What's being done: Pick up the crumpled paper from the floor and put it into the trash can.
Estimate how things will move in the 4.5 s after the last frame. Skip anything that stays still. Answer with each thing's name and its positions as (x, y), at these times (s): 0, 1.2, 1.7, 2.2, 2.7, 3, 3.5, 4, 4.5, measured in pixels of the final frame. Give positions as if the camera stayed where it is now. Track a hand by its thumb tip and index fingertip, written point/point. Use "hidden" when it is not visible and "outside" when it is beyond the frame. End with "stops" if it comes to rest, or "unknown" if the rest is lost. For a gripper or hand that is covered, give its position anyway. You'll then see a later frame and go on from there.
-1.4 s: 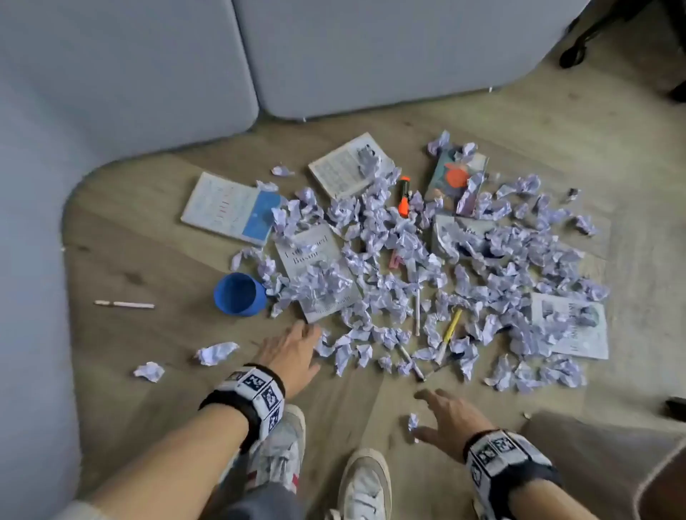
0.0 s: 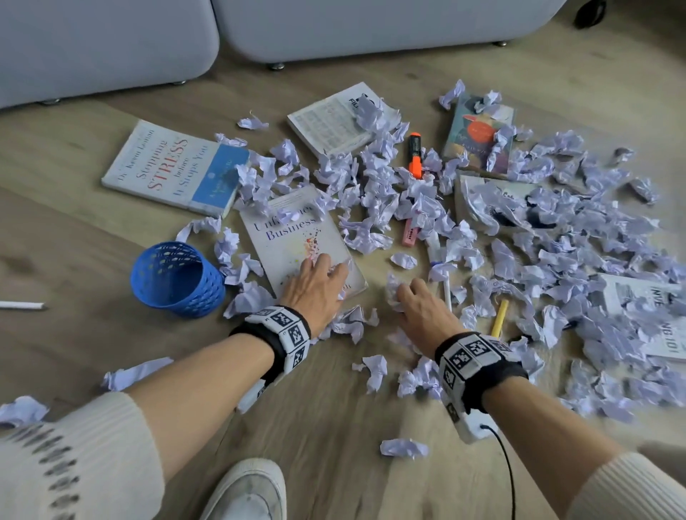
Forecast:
beige trash can: outside outside outside outside (459, 97) outside outside outside outside
small handful of crumpled paper: (325, 281) (453, 304) (482, 285) (645, 182) outside (298, 55) stops
crumpled paper ball: (137, 374) (137, 374) (137, 374) (137, 374) (137, 374) (137, 374) (137, 374) (104, 400) (70, 427)
left hand: (342, 290)/(338, 274) (468, 312)/(477, 298) (500, 295)/(497, 285) outside/(683, 201) outside outside unknown
right hand: (400, 309)/(400, 297) (666, 328)/(683, 337) outside outside (489, 222)/(468, 226) (412, 118)/(391, 124) outside (126, 400)/(103, 391) (109, 417)/(102, 423)

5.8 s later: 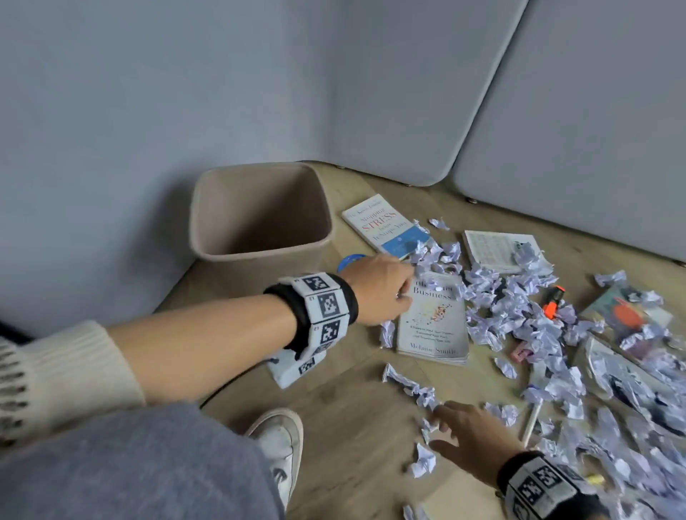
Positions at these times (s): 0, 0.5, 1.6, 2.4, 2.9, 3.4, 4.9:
bunch of crumpled paper: (420, 397) (427, 403) (518, 394) (438, 272) (269, 219) (262, 252) hidden
bunch of crumpled paper: hidden hidden hidden hidden hidden (373, 284) (385, 275)
left hand: (407, 293)/(401, 293) (429, 431)/(435, 404) (509, 392)/(508, 384) (445, 267)/(423, 270) (263, 224)/(248, 223) (356, 247)/(351, 246) (396, 283)/(386, 248)
right hand: (424, 446)/(426, 425) (425, 483)/(424, 477) (543, 453)/(549, 438) (552, 310)/(544, 302) (260, 206)/(245, 181) (390, 270)/(391, 253) (455, 267)/(456, 264)

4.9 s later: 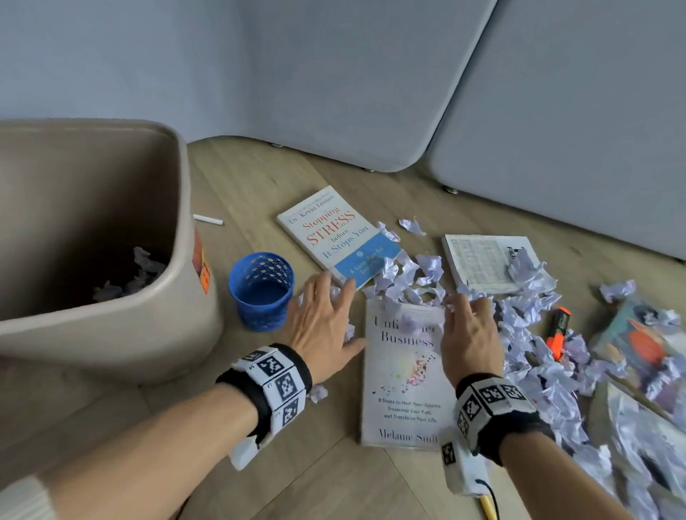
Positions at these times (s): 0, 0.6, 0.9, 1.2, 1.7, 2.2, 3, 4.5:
bunch of crumpled paper: (348, 322) (390, 279) (394, 290) (413, 292) (508, 210) (68, 237) (97, 284) hidden
left hand: (365, 338)/(349, 281) (397, 304)/(390, 284) (414, 320)/(411, 299) (422, 313)/(418, 306) (486, 224)/(468, 229) outside (336, 356)/(334, 345) outside
right hand: (449, 309)/(450, 302) (457, 336)/(458, 332) (482, 376)/(482, 371) (541, 371)/(540, 370) (506, 191)/(508, 185) outside/(10, 199) (388, 384)/(382, 380) outside

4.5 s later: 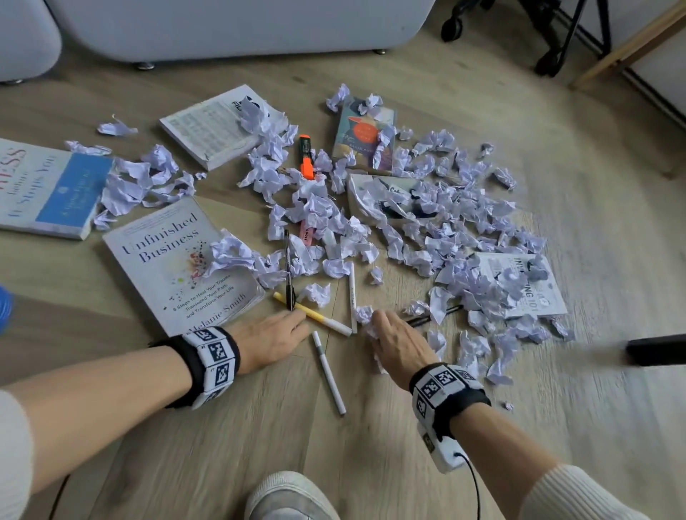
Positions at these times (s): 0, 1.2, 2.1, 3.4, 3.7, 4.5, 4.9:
large bunch of crumpled paper: (370, 322) (449, 301) (376, 266) hidden outside outside hidden
bunch of crumpled paper: hidden hidden hidden hidden hidden (251, 265) (266, 259)
left hand: (287, 330)/(295, 337) (396, 288)/(387, 295) (364, 255)/(362, 263) unknown
right hand: (371, 329)/(375, 326) (470, 305)/(476, 303) (386, 278)/(386, 256) unknown

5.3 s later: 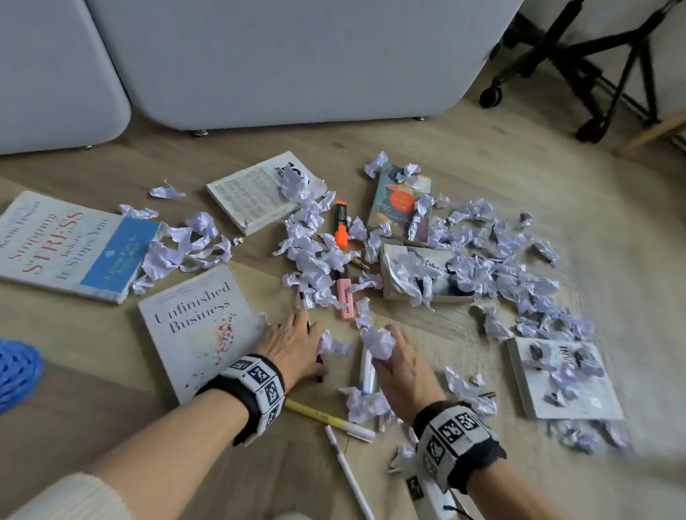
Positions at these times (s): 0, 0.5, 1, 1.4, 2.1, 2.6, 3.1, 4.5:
bunch of crumpled paper: (370, 343) (383, 399) (395, 387) (379, 401) (381, 380) (377, 471) (458, 373) hidden
left hand: (326, 365)/(314, 330) (361, 336)/(345, 322) (345, 388)/(345, 376) (325, 349)/(342, 326) (383, 361)/(357, 364) (376, 390)/(390, 367) (387, 374)/(388, 372) unknown
right hand: (376, 355)/(371, 352) (374, 421)/(402, 376) (421, 372)/(430, 381) (384, 367)/(385, 362) (390, 402)/(401, 404) (383, 489)/(391, 472) (459, 386)/(467, 371) unknown

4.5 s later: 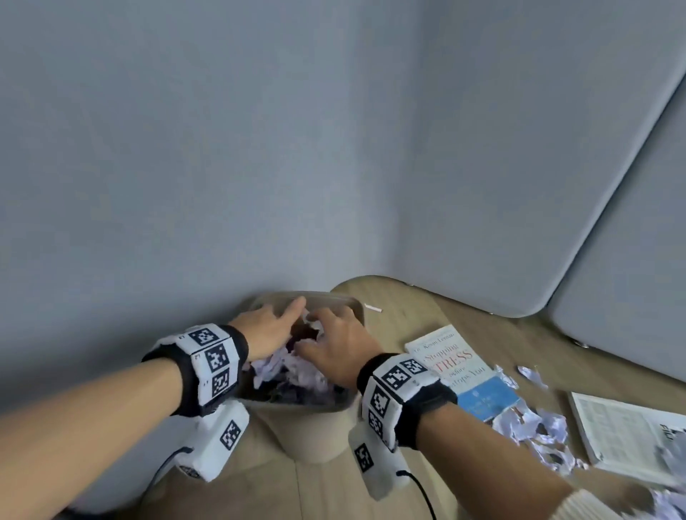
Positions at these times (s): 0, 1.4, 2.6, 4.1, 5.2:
bunch of crumpled paper: (292, 362) hidden hidden (316, 383) (316, 383)
bunch of crumpled paper: (536, 432) (522, 427) (563, 464) (533, 366) hidden
left hand: (305, 300)/(279, 316) (506, 438)/(508, 386) (487, 429)/(482, 426) (495, 347)/(496, 340) (482, 351)/(468, 354)
right hand: (299, 342)/(310, 319) (533, 428)/(537, 425) (553, 461)/(570, 466) (534, 352)/(535, 356) (484, 353)/(481, 353)

